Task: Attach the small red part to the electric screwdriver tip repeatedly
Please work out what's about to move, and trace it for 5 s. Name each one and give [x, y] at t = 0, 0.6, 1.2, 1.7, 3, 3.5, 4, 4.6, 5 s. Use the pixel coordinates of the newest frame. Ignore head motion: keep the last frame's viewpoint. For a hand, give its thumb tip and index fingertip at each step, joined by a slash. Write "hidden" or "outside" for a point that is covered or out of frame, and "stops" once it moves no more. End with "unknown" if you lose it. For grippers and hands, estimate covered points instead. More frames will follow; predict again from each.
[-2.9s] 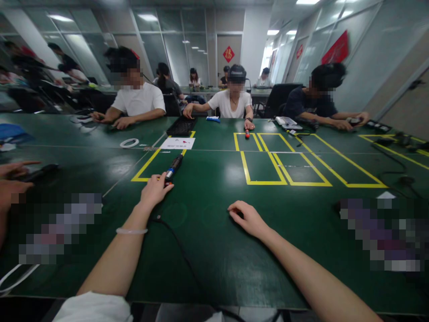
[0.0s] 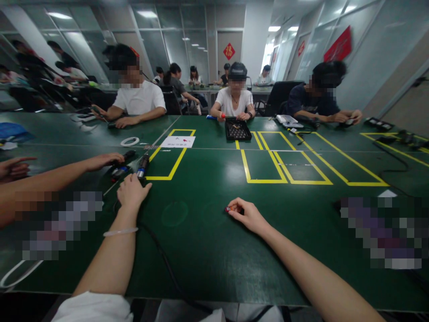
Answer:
black and blue corded electric screwdriver: [141, 170] [153, 172] [212, 184] [228, 193] [183, 169] [147, 170] [145, 173] stops
left hand: [152, 182]/[140, 175] [161, 186]/[152, 180] [211, 203]/[210, 186] [224, 216]/[227, 196] [184, 182]/[177, 173] [152, 182]/[142, 175] [174, 177]/[173, 176] [225, 213]/[230, 201] [225, 214]/[228, 209]

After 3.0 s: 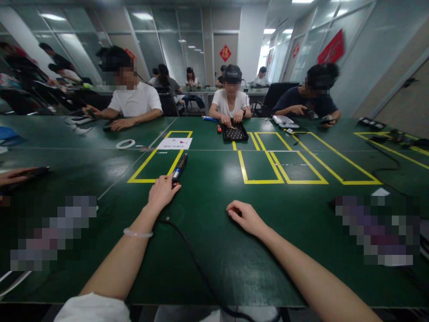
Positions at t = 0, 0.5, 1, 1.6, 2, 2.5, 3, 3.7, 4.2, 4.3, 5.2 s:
black and blue corded electric screwdriver: [178, 172] [142, 173] [139, 177] [139, 177] [139, 177] [139, 177] [139, 177] [143, 176] [184, 178] [195, 181] [222, 197]
left hand: [179, 185]/[173, 176] [147, 185]/[137, 178] [169, 180]/[168, 179] [220, 216]/[226, 203] [221, 217]/[223, 211] [221, 214]/[222, 211] [189, 187]/[190, 182] [151, 188]/[141, 182] [187, 195]/[182, 182] [196, 199]/[193, 184] [223, 217]/[223, 198]
right hand: [230, 212]/[228, 213] [229, 212]/[226, 214] [228, 214]/[225, 215] [223, 220]/[221, 216] [224, 212]/[225, 214] stops

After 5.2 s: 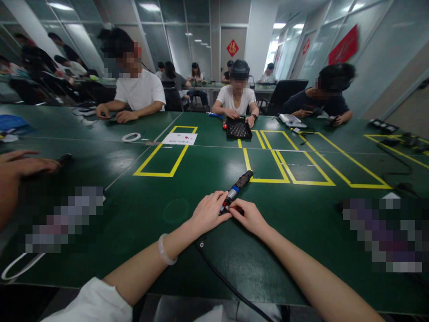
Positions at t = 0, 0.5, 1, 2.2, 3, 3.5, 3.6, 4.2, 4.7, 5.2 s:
black and blue corded electric screwdriver: [233, 193] [224, 184] [174, 166] [150, 167] [150, 167] [150, 167] [150, 167] [149, 166] [176, 169] [221, 185]
left hand: [230, 214]/[230, 194] [221, 201]/[220, 185] [176, 177]/[169, 169] [226, 209]/[231, 200] [230, 211]/[231, 209] [199, 182]/[196, 178] [177, 176]/[170, 168] [156, 179]/[146, 173] [181, 184]/[174, 173] [216, 206]/[219, 187]

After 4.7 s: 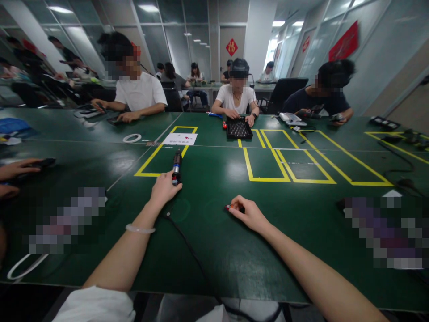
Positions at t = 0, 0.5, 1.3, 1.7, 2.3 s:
black and blue corded electric screwdriver: [176, 169] [220, 184] [231, 190] [231, 186] [166, 165]
left hand: [181, 184]/[174, 173] [217, 205]/[219, 186] [228, 213]/[231, 192] [226, 205]/[228, 188] [169, 176]/[162, 168]

